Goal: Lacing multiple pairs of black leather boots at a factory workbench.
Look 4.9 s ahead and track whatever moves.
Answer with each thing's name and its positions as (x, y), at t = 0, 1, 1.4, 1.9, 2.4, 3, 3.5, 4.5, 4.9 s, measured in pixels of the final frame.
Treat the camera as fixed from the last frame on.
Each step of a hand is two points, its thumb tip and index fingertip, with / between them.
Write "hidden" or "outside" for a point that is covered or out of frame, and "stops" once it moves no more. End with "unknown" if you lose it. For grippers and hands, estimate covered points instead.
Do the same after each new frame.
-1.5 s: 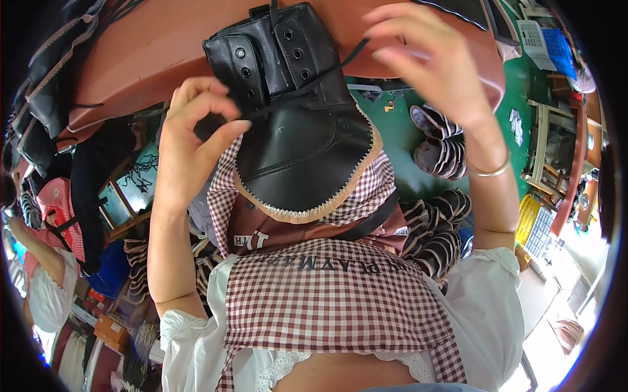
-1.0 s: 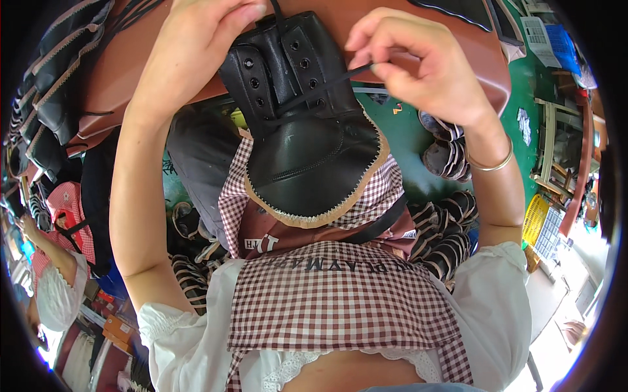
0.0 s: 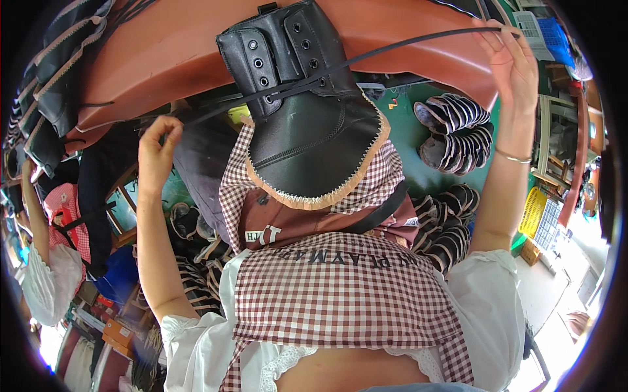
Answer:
black shoelace: (292, 89) (323, 76) (311, 77) (275, 90) (269, 87) (291, 75) (306, 68) (284, 63) (260, 69)
left hand: (181, 134)/(179, 132) (295, 81)/(300, 69) (283, 78)/(290, 68) (169, 109)/(171, 96) (244, 78)/(243, 72) (247, 75)/(236, 61) (283, 40)/(285, 29) (258, 53)/(251, 36) (253, 74)/(233, 51)
right hand: (503, 30)/(496, 24) (330, 75)/(333, 69) (325, 68)/(331, 60) (287, 55)/(280, 44) (273, 68)/(276, 60) (543, 38)/outside (319, 36)/(321, 31) outside/(270, 4) (261, 60)/(267, 56)

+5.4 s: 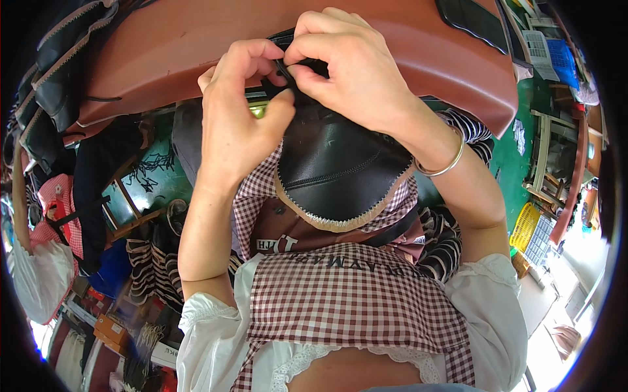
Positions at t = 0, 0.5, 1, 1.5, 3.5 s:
black shoelace: (292, 80) (307, 95) (319, 93) (304, 96) (324, 84)
left hand: (286, 88)/(275, 56) (183, 83)/(187, 78) (258, 124)/(257, 118) (116, 141)/(113, 131) (293, 126)/(281, 112)
right hand: (295, 71)/(297, 66) (307, 58)/(304, 45) (369, 79)/(364, 67) (331, 83)/(321, 76) (582, 94)/(575, 72)

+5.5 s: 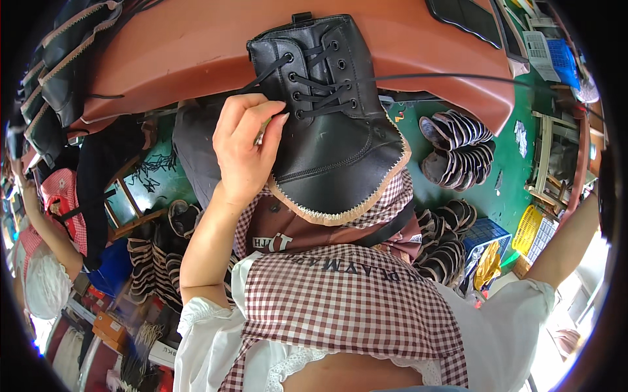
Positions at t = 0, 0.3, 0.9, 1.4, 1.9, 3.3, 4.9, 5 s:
black leather boot upper: (326, 120) (343, 124) (350, 123) (361, 113) (355, 117) (323, 118) (338, 117) (336, 121)
black shoelace: hidden (329, 72) (332, 82) (359, 78) (346, 77) (316, 94) (329, 68) (324, 75)
left hand: (290, 111)/(289, 101) (305, 118)/(309, 109) (289, 72)/(298, 59) (319, 71)/(322, 59) (319, 69)/(325, 62) (273, 73)/(270, 70) (301, 64)/(305, 51) (297, 70)/(301, 59)

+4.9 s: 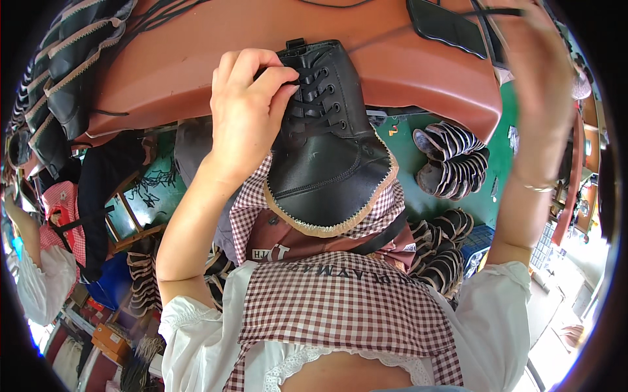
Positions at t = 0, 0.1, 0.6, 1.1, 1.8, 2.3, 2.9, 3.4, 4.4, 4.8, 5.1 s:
black leather boot upper: (322, 139) (321, 143) (329, 140) (324, 141) (329, 146) (331, 145) (321, 138) outside hidden hidden hidden
black shoelace: (310, 98) (308, 101) (318, 99) (307, 107) (334, 96) (325, 95) (301, 106) hidden hidden hidden hidden
black leather boot upper: hidden hidden hidden hidden hidden hidden hidden hidden hidden (261, 55) (302, 138)
left hand: (287, 91)/(291, 79) (285, 96)/(287, 86) (339, 46)/(339, 38) (280, 44)/(282, 33) (323, 86)/(329, 82) (313, 78)/(318, 71) (246, 97)/(240, 95) unknown

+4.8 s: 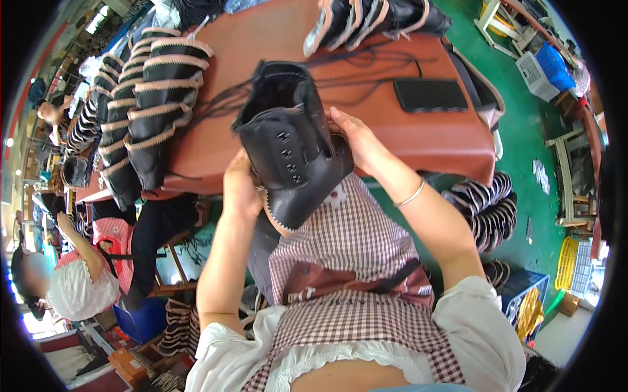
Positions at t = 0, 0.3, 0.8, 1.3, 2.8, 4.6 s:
black leather boot upper: (292, 147) (326, 204) (333, 195) (341, 205) stops
black shoelace: hidden hidden hidden hidden (364, 220) (336, 181)
left hand: (249, 149)/(261, 140) (235, 166)/(229, 149) (340, 137)/(326, 140) (340, 142)/(328, 143) (287, 254)/(289, 248) (210, 96)/(205, 87)
right hand: (326, 116)/(316, 117) (364, 173)/(357, 180) (366, 182)/(365, 190) (368, 187)/(369, 195) (436, 172)/(439, 168) (391, 198)/(386, 192)

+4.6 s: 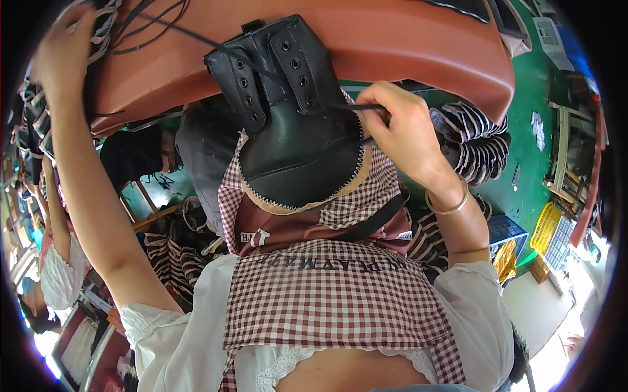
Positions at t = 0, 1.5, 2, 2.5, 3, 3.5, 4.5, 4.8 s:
black shoelace: (285, 83) (270, 112) (281, 101) (247, 106) (260, 111) (264, 116) (345, 40) (293, 101)
left hand: (108, 11)/(106, 3) (120, 172)/(124, 159) (113, 165)/(118, 156) (136, 142)/(142, 132) (124, 152)/(131, 146) (247, 125)/(246, 118) (291, 114)/(278, 101) (247, 133)/(235, 123)
right hand: (371, 113)/(366, 103) outside outside (292, 11)/(293, 6) (285, 95)/(281, 89) (278, 114)/(281, 108) outside (352, 71)/(350, 54)

